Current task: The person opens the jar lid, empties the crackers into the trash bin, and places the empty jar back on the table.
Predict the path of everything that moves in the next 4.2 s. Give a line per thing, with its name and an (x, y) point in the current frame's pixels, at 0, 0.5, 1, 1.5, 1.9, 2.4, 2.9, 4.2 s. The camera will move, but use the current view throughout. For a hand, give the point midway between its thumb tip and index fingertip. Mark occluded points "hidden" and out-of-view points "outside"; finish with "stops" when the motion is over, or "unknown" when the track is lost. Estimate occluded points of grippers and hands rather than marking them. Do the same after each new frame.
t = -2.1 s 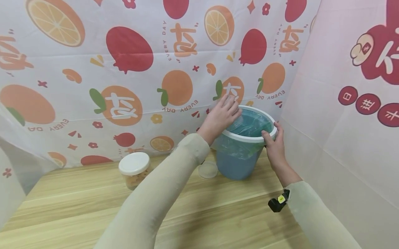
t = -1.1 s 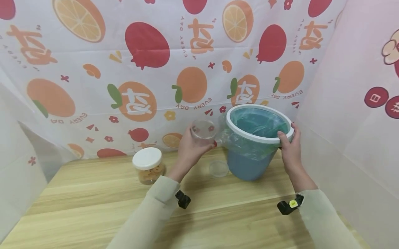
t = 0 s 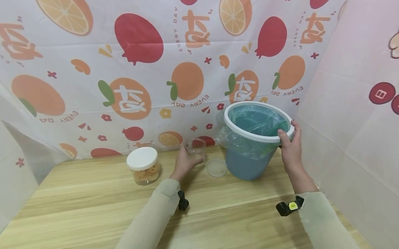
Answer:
empty clear plastic jar: (196, 151) (195, 150) (195, 148) (194, 147) (189, 146) stops
left hand: (185, 149) (185, 151) (185, 149) (183, 154) (176, 153) (151, 152) (127, 153) (138, 163)

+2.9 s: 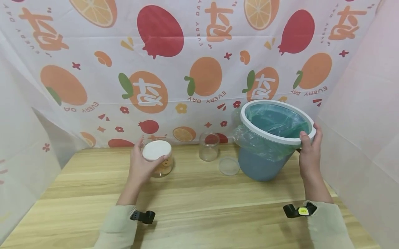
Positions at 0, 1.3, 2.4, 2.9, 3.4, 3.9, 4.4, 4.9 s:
clear jar of crackers: (161, 167) (166, 168) (187, 171) (195, 171) (205, 170) stops
white jar lid: (156, 150) (163, 152) (186, 156) (194, 157) (205, 156) stops
left hand: (142, 147) (153, 157) (176, 163) (185, 163) (196, 162) stops
right hand: (299, 126) (300, 126) (300, 126) (300, 127) (299, 126) (301, 126) (298, 124) (233, 135)

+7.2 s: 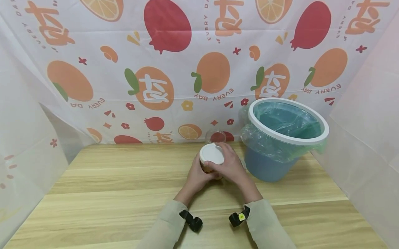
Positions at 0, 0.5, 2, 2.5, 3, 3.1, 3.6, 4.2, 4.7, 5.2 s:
right hand: (199, 153) (199, 153) (206, 153) (206, 153) (210, 154) (210, 154) (210, 155) (205, 154) (202, 153) (207, 152)

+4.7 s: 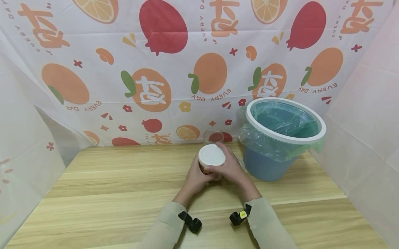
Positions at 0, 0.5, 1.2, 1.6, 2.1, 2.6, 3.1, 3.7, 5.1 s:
right hand: (200, 154) (205, 153) (209, 156) (209, 155) (207, 155) (202, 155) (201, 154) (207, 154) (203, 154)

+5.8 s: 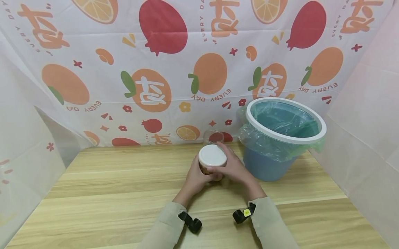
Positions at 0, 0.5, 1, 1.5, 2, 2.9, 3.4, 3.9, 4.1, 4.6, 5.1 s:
right hand: (202, 155) (209, 156) (209, 157) (203, 156) (202, 155) (209, 156) (210, 157) (205, 156) (202, 156) stops

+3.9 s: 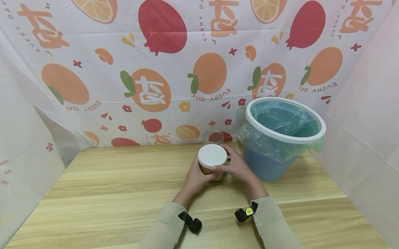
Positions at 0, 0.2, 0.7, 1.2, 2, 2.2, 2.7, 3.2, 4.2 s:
white jar lid: (213, 156) (212, 155) (212, 155) (212, 154) (226, 147) (228, 147) (231, 148) (236, 154) (243, 177)
right hand: (205, 156) (202, 155) (201, 154) (201, 153) (218, 147) (219, 146) (222, 148) (227, 155) (234, 178)

